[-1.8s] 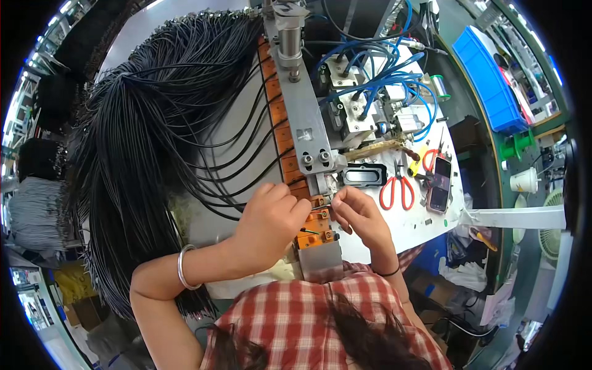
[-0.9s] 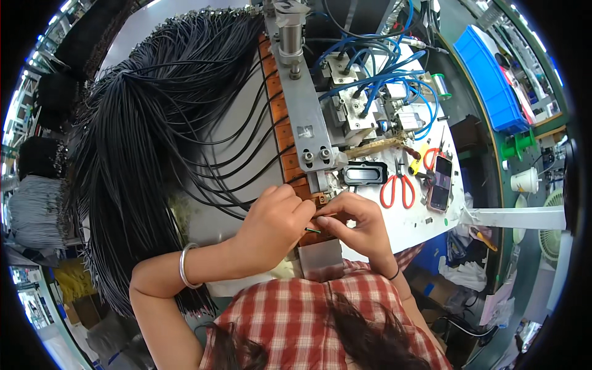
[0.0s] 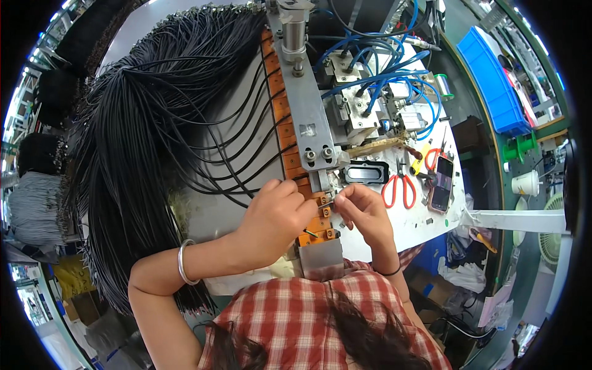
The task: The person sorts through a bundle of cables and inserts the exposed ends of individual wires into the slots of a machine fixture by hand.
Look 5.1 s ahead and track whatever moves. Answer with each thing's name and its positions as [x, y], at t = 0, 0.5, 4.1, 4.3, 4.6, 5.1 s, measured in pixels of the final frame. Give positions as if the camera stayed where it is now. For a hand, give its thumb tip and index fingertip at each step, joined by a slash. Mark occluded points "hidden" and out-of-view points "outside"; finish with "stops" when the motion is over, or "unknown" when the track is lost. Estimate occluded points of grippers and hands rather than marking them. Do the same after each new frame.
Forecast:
few black cables: [220, 192] [217, 198] [247, 196] stops
right hand: [334, 200]/[337, 204] [332, 204]/[334, 201] [304, 249]/[307, 244] [299, 250]/[302, 246] [306, 255]/[310, 251] outside/[314, 361]

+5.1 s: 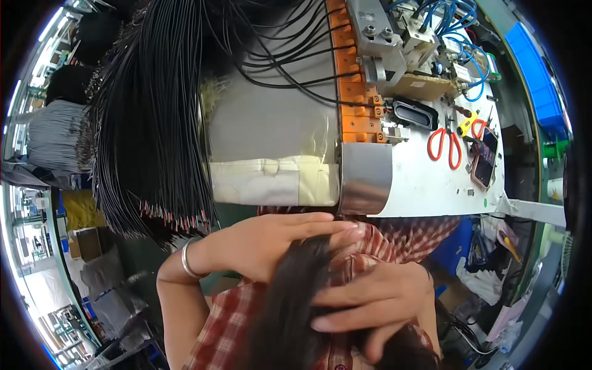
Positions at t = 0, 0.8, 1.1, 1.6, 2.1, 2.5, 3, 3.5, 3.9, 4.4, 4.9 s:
handful of black cables: hidden hidden hidden hidden hidden hidden hidden hidden hidden [201, 101] [222, 118]
left hand: [313, 275]/[351, 234] [236, 169]/[242, 144] [209, 162]/[218, 139] [214, 155]/[222, 127] [245, 273]/[252, 261] [303, 273]/[327, 266] [274, 290]/[287, 288] [261, 273]/[275, 273] [184, 239]/[195, 229] [197, 65]/[195, 66] [223, 108]/[216, 106]
right hand: [369, 357]/[332, 320] [373, 265]/[368, 242] [347, 333]/[339, 334] [272, 277]/[250, 275] [336, 220]/[326, 206] [333, 204]/[326, 206] [376, 180]/[374, 184] [376, 177]/[387, 179] [350, 217]/[370, 206] [323, 221]/[334, 179] [376, 196]/[366, 172]

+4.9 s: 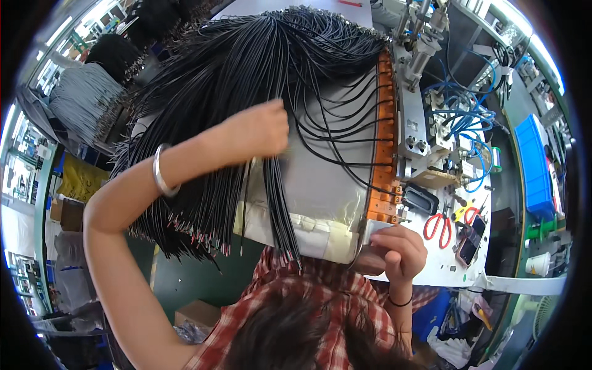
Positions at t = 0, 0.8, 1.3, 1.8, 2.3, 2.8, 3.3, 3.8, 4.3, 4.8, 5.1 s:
handful of black cables: [272, 166] [324, 146] [328, 145] [324, 149] [324, 149] [326, 149] [327, 147] [326, 151] [318, 153] stops
left hand: [275, 158]/[271, 155] [364, 197]/[381, 186] [360, 200]/[375, 192] [364, 199]/[376, 195] [358, 198]/[372, 193] [369, 200]/[373, 196] [360, 199]/[374, 193] stops
right hand: [384, 258]/[377, 240] [403, 202]/[404, 195] [401, 207]/[401, 204] [400, 201]/[398, 204] [413, 204]/[408, 207] [402, 203]/[403, 198] [402, 212]/[401, 205] [401, 207]/[403, 205] [398, 203]/[396, 208] [401, 206]/[401, 201] [405, 205]/[405, 200]

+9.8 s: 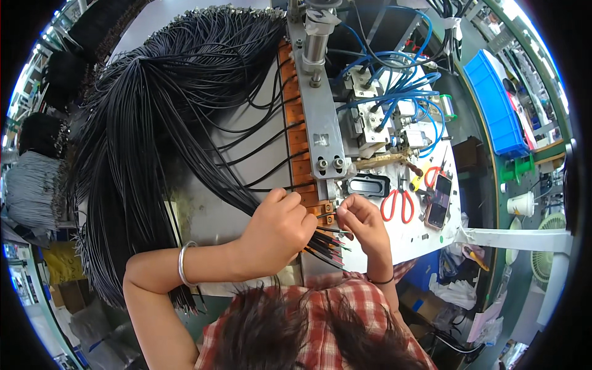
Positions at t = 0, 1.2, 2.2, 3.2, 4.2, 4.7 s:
handful of black cables: [233, 192] [238, 192] [237, 216] [253, 202] [225, 168] [222, 172]
left hand: [290, 235]/[298, 231] [294, 241]/[301, 230] [276, 51]/[259, 44] [271, 181]/[268, 169] [290, 220]/[313, 203] [286, 223]/[305, 211]
right hand: [339, 209]/[342, 215] [364, 205]/[357, 212] [267, 247]/[251, 237] [297, 235]/[277, 230] [343, 210]/[344, 200] [341, 212]/[341, 208]

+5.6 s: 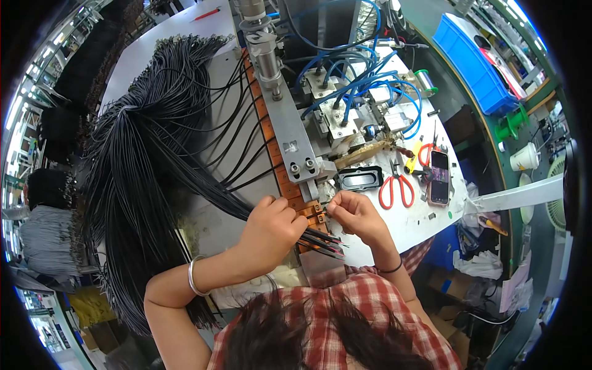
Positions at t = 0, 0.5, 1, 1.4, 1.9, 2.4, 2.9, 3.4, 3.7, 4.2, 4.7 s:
right hand: [327, 208]/[330, 210] [329, 213]/[328, 209] [328, 216]/[327, 214] [327, 209]/[329, 212] [329, 212]/[327, 208] [325, 225]/[324, 222] [331, 207]/[332, 214] [332, 208]/[334, 206] [329, 213]/[327, 209] [329, 217]/[329, 215] [334, 212]/[337, 217]

